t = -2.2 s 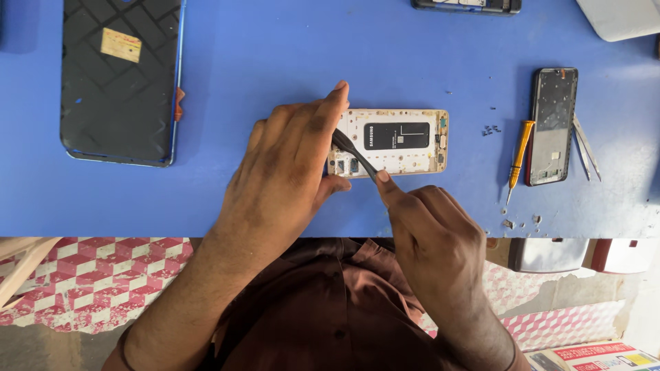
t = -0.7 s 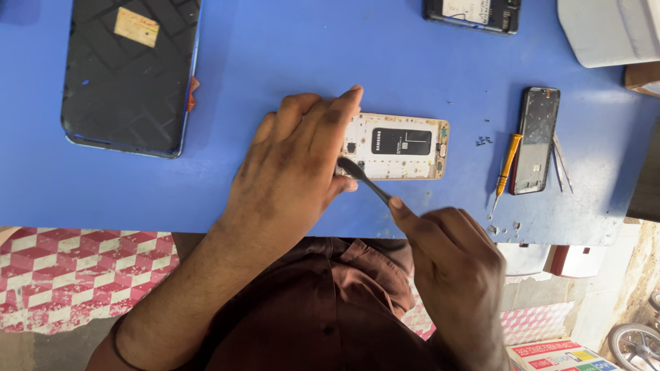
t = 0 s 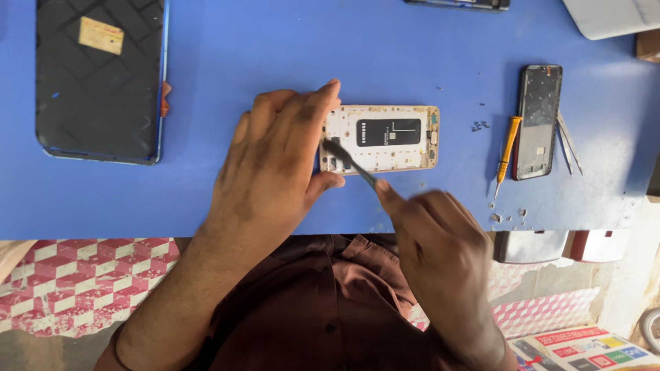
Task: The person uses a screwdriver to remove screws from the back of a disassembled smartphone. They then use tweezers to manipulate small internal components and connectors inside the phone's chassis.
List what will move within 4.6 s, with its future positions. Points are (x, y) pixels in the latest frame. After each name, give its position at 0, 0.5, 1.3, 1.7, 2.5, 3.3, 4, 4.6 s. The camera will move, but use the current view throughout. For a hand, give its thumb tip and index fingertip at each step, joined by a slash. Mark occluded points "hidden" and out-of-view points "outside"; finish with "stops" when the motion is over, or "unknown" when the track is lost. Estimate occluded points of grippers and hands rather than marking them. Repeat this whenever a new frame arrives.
dark toothbrush: (370, 179) (373, 169) (375, 145) (355, 158) (360, 173) (382, 195) stops
left hand: (343, 185)/(333, 88) (341, 185)/(337, 89) (338, 182)/(329, 76) (338, 181)/(323, 70) (335, 179)/(339, 77) (341, 183)/(341, 97) stops
right hand: (398, 211)/(381, 185) (394, 198)/(386, 181) (393, 171)/(388, 157) (382, 183)/(372, 161) (387, 201)/(375, 180) (400, 214)/(396, 198) (400, 219)/(396, 208) (403, 213)/(390, 192)

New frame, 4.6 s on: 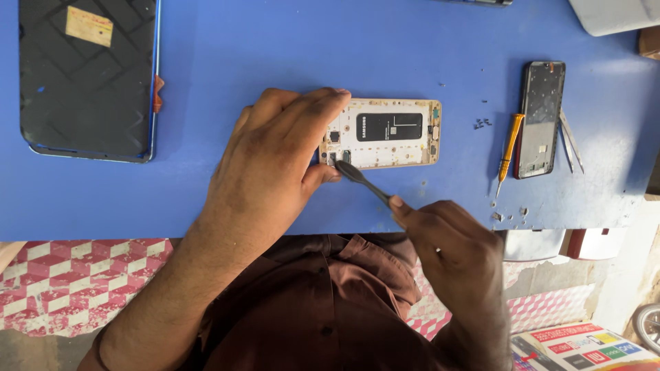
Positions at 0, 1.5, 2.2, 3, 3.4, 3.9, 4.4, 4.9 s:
dark toothbrush: (385, 198) (413, 172) (393, 162) (387, 148) (435, 151) (434, 169) (446, 168) (417, 167)
right hand: (405, 213)/(391, 192) (429, 203)/(421, 191) (408, 191)/(401, 173) (409, 181)/(401, 166) (438, 180)/(432, 167) (446, 195)/(441, 186) (449, 203)/(445, 193) (428, 199)/(419, 190)

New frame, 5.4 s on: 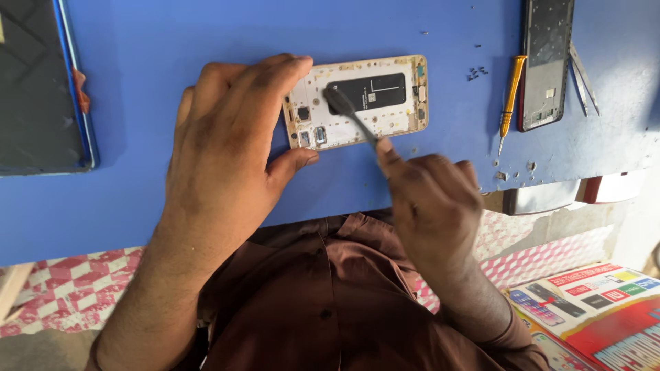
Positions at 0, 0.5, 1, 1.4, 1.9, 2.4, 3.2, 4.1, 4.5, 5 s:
dark toothbrush: (372, 138) (374, 139) (386, 160) (385, 126) (369, 129) (429, 125) (396, 147) (375, 135) (354, 152) (411, 115)
right hand: (398, 165)/(389, 147) (396, 167)/(387, 150) (405, 182)/(393, 157) (405, 166)/(397, 145) (395, 159)/(387, 150) (436, 152)/(436, 157) (419, 181)/(406, 162) (413, 153)/(394, 144) (397, 167)/(383, 158) (423, 160)/(413, 143)

